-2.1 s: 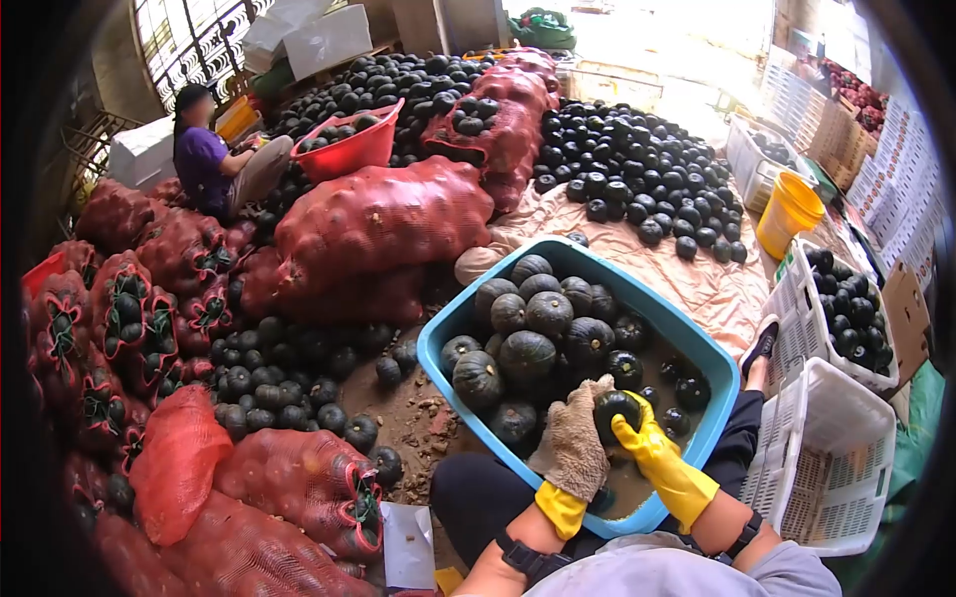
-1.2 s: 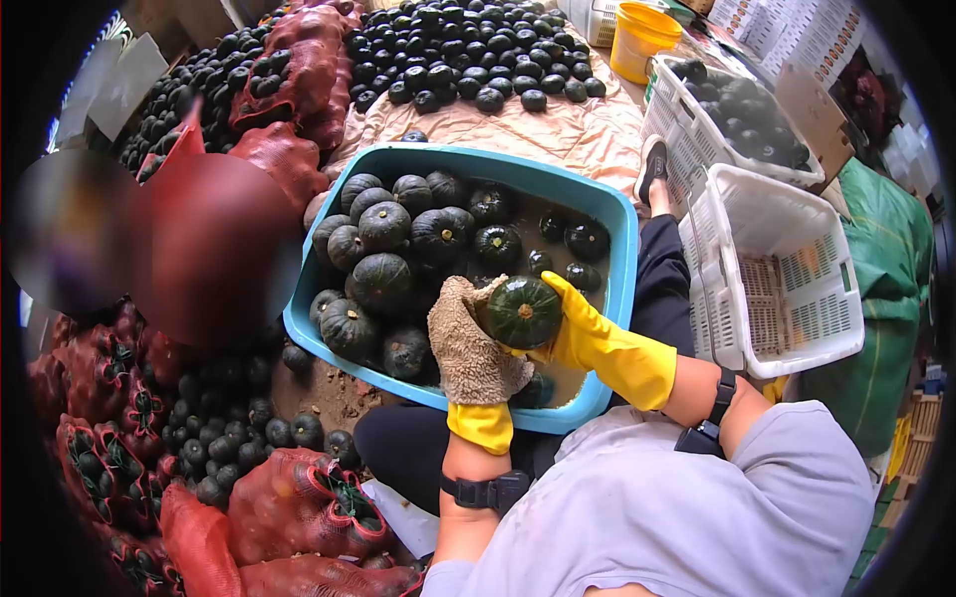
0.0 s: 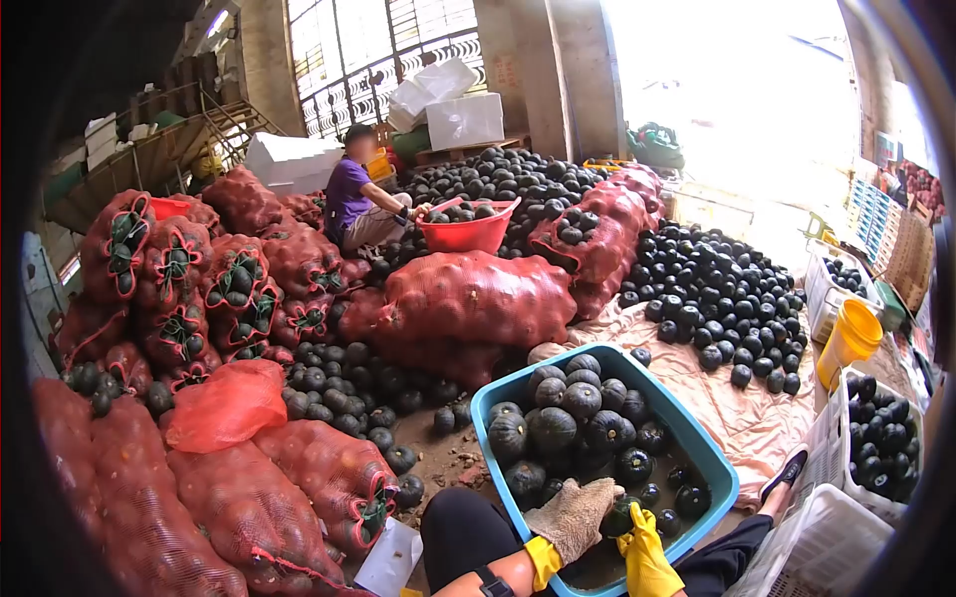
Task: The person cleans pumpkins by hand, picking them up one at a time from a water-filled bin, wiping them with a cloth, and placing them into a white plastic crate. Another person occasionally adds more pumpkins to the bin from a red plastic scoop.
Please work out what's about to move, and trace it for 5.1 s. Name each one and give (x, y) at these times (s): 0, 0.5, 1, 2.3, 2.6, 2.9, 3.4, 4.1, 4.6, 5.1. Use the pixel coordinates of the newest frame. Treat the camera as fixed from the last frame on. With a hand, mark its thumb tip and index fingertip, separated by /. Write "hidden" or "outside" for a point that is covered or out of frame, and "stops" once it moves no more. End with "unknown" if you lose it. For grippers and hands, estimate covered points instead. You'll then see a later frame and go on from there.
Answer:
beige cloth: (574, 516) (573, 519) (567, 513) (562, 514) (573, 502) (580, 501) (582, 502) (570, 501) (564, 501) (558, 499)
small dark green pumpkin: (617, 516) (604, 526) (603, 487) (602, 504) (637, 480) (640, 490) (616, 521) hidden hidden hidden
dark green pumpkin: hidden hidden hidden hidden hidden hidden hidden hidden (640, 515) (586, 510)
left hand: (600, 531)/(621, 489) (608, 530)/(632, 484) (606, 511)/(610, 463) (592, 516)/(611, 487) (611, 526)/(621, 487) (617, 521)/(622, 476) (623, 518)/(623, 464) (611, 512)/(614, 469) (607, 495)/(606, 464) (598, 501)/(605, 466)
right hand: (638, 504)/(637, 504) (600, 527)/(627, 498) (605, 500)/(640, 473) (606, 509)/(620, 491) (657, 481)/(641, 469) (672, 490)/(637, 480) (621, 513)/(622, 492) (613, 566)/(620, 550) (635, 516)/(641, 494) (575, 518)/(599, 486)

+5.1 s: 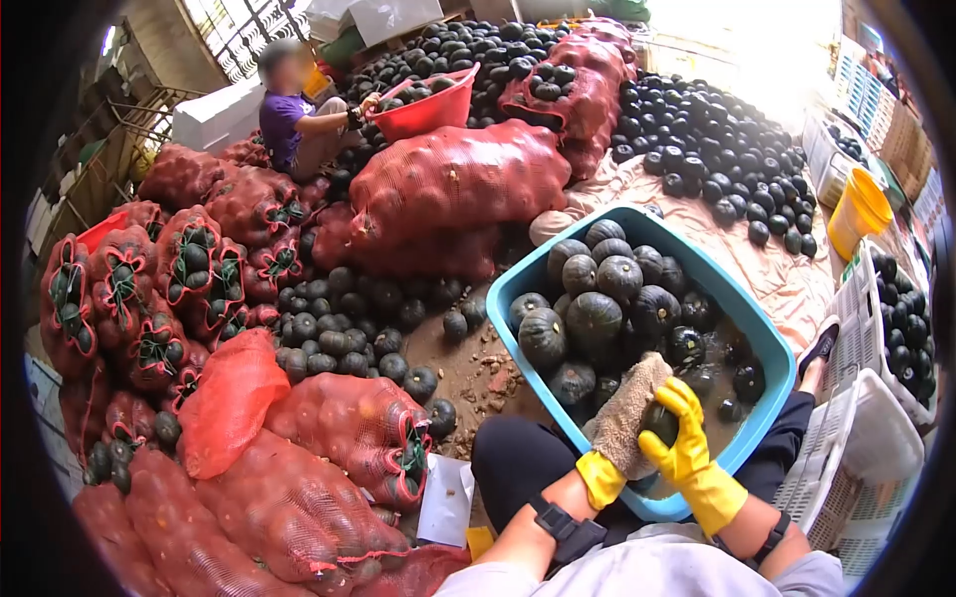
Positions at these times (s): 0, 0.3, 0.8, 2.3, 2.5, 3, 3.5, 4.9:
dark green pumpkin: (660, 422) (669, 412) (668, 410) (664, 389) (661, 410) (653, 387) (663, 415) (669, 434)
left hand: (673, 409)/(676, 365) (684, 413)/(687, 357) (670, 433)/(674, 371) (683, 422)/(669, 375) (678, 440)/(668, 377) (682, 422)/(661, 368) (673, 424)/(665, 381) (654, 380)/(653, 370)
right hand: (648, 431)/(669, 389) (658, 417)/(679, 375) (659, 409)/(668, 379) (660, 397)/(670, 369) (657, 425)/(670, 375) (659, 385)/(677, 355) (692, 396)/(661, 389) (677, 407)/(676, 397)

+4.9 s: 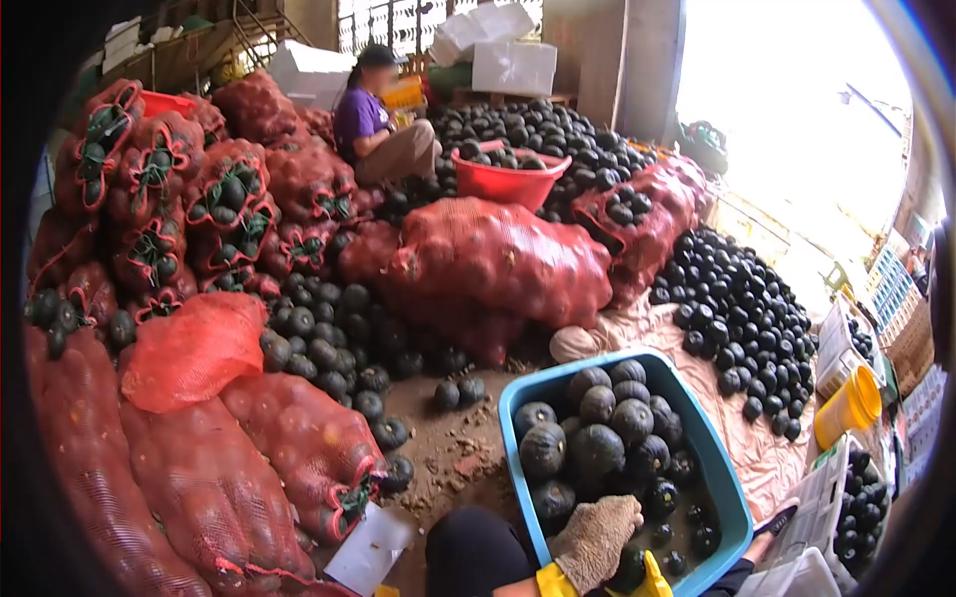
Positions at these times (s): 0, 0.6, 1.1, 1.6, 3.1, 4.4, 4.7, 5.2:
beige cloth: (596, 537) (599, 541) (596, 542) (603, 544) (610, 535) (615, 551) (617, 546) (609, 550)
dark green pumpkin: (626, 569) (627, 568) (622, 553) (682, 539) hidden hidden hidden hidden
dark green pumpkin: hidden hidden hidden hidden (659, 585) (654, 534) (648, 534) (645, 540)
left hand: (636, 520)/(637, 511) (635, 531)/(639, 516) (629, 542)/(634, 525) (640, 545)/(643, 525) (639, 517)/(636, 506) (657, 555)/(664, 518) (655, 556)/(661, 516) (648, 567)/(657, 521)
right hand: (641, 548)/(638, 538) (620, 563)/(637, 558) (609, 549)/(616, 530) (718, 532)/(681, 516) (774, 439)/(767, 416) (629, 533)/(651, 511) (635, 520)/(645, 505) (622, 549)/(649, 515)

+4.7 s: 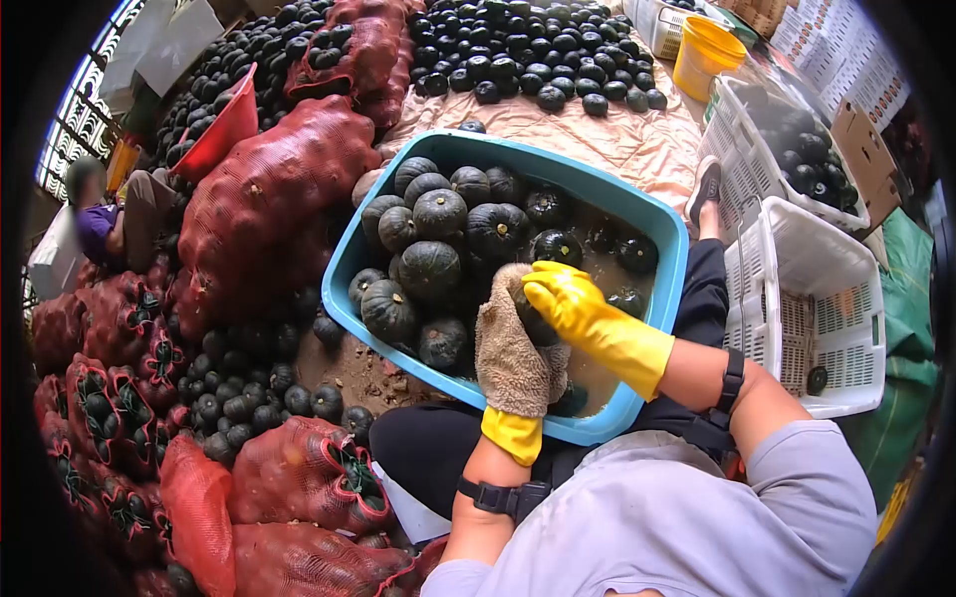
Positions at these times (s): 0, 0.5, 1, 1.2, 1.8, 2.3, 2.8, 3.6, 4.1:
beige cloth: (515, 351) (507, 364) (509, 372) (517, 372) (495, 378) (507, 366) (515, 374) (535, 361) (532, 356)
dark green pumpkin: (539, 313) (533, 327) (542, 344) (546, 327) (522, 347) (532, 333) (576, 316) (828, 257) (828, 257)
left hand: (571, 329)/(531, 288) (572, 346)/(528, 298) (571, 357)/(526, 304) (583, 343)/(524, 295) (572, 366)/(510, 308) (562, 337)/(510, 301) (547, 330)/(532, 307) (598, 360)/(533, 295) (587, 362)/(560, 291)
right hand: (526, 301)/(523, 278) (532, 345)/(524, 292) (542, 364)/(532, 302) (540, 335)/(544, 286) (524, 363)/(511, 301) (520, 334)/(532, 295) (606, 274)/(544, 294) (742, 233)/(740, 223) (579, 377)/(566, 341)

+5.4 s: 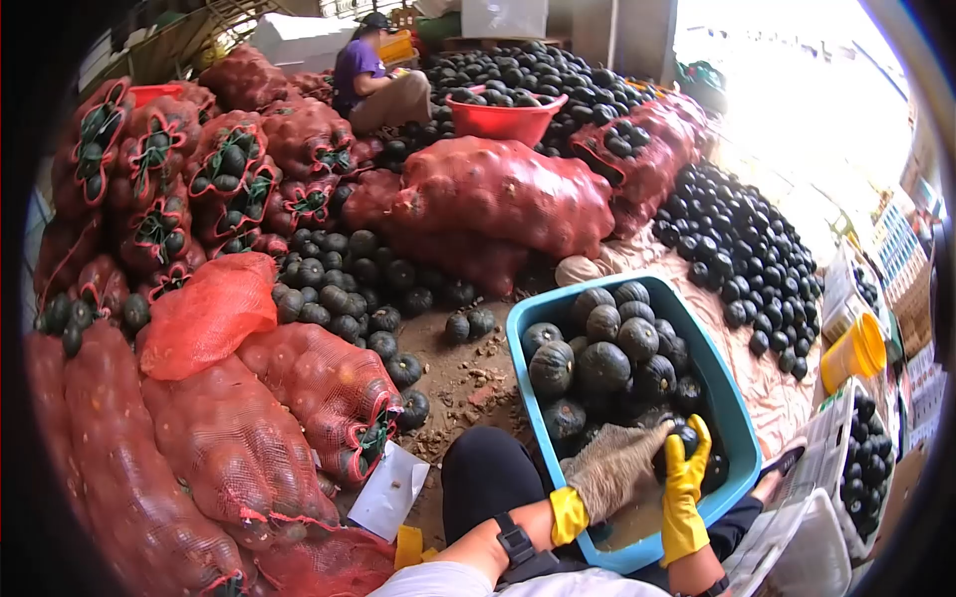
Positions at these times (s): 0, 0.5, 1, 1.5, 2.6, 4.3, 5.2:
beige cloth: (615, 467) (599, 457) (600, 463) (599, 460) (604, 455) (608, 457) (596, 454)
dark green pumpkin: (677, 448) (636, 476) (647, 465) (651, 449) (648, 445) (661, 465) hidden
dark green pumpkin: hidden hidden hidden hidden hidden (672, 382) (649, 368)
left hand: (665, 464)/(675, 426) (639, 476)/(652, 436) (649, 462)/(647, 438) (634, 455)/(641, 414) (650, 462)/(655, 416) (634, 416)/(641, 434) (628, 430)/(630, 420)
right hand: (662, 447)/(690, 423) (632, 473)/(644, 442) (669, 458)/(663, 434) (644, 455)/(671, 426) (626, 465)/(664, 432) (691, 458)/(653, 443) (633, 390)/(658, 356)

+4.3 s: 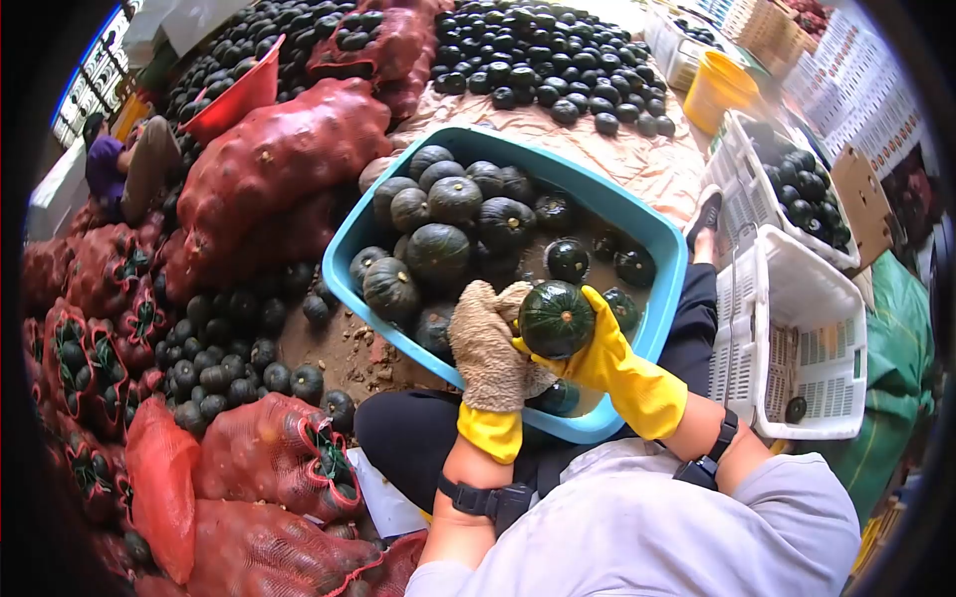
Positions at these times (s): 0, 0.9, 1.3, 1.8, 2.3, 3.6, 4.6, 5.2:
beige cloth: (494, 346) (490, 342) (493, 338) (488, 338) (498, 343) (501, 357) (498, 351) (514, 359)
dark green pumpkin: (505, 224) (479, 223) (585, 375) (572, 368) (552, 356) (523, 322) (539, 323) (534, 302)
left hand: (489, 287)/(511, 299) (501, 300)/(499, 285) (490, 295)/(483, 276) (516, 319)/(510, 314) (521, 302)/(511, 287) (553, 333)/(513, 283) (577, 345)/(537, 281) (583, 350)/(541, 288)
right hand: (591, 283)/(537, 294) (488, 250)/(489, 201) (587, 387)/(569, 355) (531, 342)/(530, 308) (566, 312)/(557, 283) (546, 295)/(544, 264) (538, 339)/(530, 288) (508, 327)/(538, 265)

